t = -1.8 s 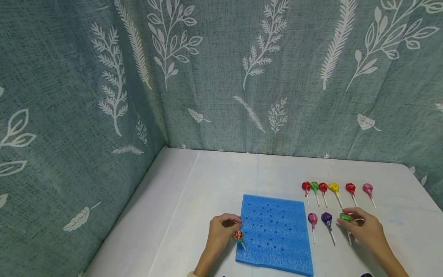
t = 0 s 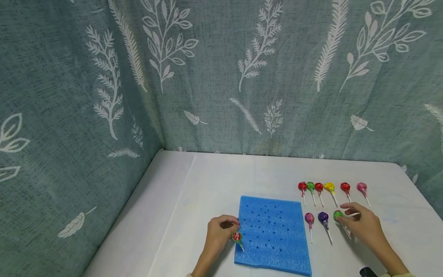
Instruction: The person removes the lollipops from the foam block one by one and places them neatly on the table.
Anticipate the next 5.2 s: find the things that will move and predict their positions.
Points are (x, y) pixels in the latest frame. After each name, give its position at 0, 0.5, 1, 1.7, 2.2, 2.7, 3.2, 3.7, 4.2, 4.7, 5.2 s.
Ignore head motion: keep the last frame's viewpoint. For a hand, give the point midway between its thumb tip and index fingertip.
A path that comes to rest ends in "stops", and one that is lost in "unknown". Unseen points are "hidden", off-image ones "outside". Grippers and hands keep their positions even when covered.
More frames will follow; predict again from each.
red and green patterned lollipop: (237, 239) (237, 239) (237, 239) (237, 239) (237, 239) (237, 239) (241, 236) (256, 224) (278, 216) (303, 210) (319, 207)
right hand: (332, 211) (325, 206) (307, 206) (271, 218) (247, 228) (230, 237) (232, 235) (248, 223) (269, 215) (294, 208) (309, 204)

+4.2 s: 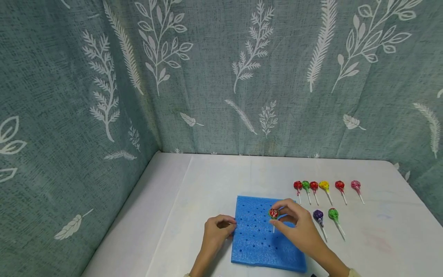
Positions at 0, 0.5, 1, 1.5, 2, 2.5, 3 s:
red and green patterned lollipop: (273, 215) (298, 208) (314, 205) (326, 203) (340, 202) (347, 205) (349, 210)
right hand: (264, 214) (288, 206) (304, 202) (315, 201) (329, 198) (335, 200) (338, 205)

